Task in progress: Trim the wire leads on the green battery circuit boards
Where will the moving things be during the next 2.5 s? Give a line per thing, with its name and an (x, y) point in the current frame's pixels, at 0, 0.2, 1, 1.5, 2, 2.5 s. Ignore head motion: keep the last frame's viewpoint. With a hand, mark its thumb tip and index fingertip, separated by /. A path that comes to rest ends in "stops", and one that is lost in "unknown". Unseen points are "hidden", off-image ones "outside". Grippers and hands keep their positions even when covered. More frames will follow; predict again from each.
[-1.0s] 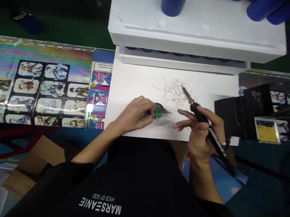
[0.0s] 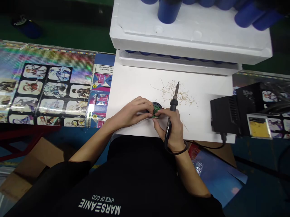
black soldering iron: (172, 113) (173, 115) (186, 150) (182, 147) (181, 147) (191, 148)
right hand: (156, 118)/(158, 112) (158, 118)/(158, 111) (177, 146)/(180, 139) (172, 140)/(174, 135) (172, 140)/(174, 135) (182, 141)/(184, 136)

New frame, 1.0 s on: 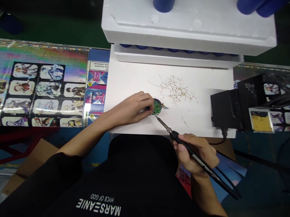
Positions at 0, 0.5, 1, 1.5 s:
black soldering iron: (187, 148) (182, 145) (181, 144) (191, 145)
right hand: (177, 144)/(180, 136) (172, 138)/(174, 132) (172, 138)/(173, 132) (182, 139)/(184, 133)

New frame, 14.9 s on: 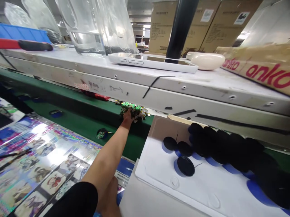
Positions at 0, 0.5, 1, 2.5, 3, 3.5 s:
stack of green battery circuit boards: hidden hidden (120, 132) (118, 132) (106, 146) (78, 182)

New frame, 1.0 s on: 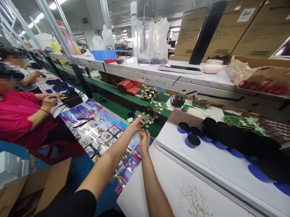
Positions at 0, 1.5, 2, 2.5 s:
stack of green battery circuit boards: (147, 115) (144, 116) (138, 121) (123, 136)
left hand: (145, 117)/(145, 119) (148, 108)/(146, 111) unknown
right hand: (143, 130)/(145, 128) (145, 115)/(148, 116) (139, 121)/(142, 120) (128, 136)/(129, 141)

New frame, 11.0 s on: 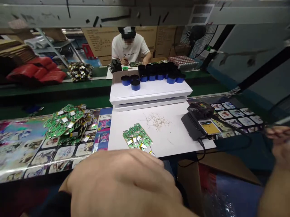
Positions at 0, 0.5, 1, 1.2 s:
wire cutters with gray and black handles: hidden hidden (180, 138) (167, 134)

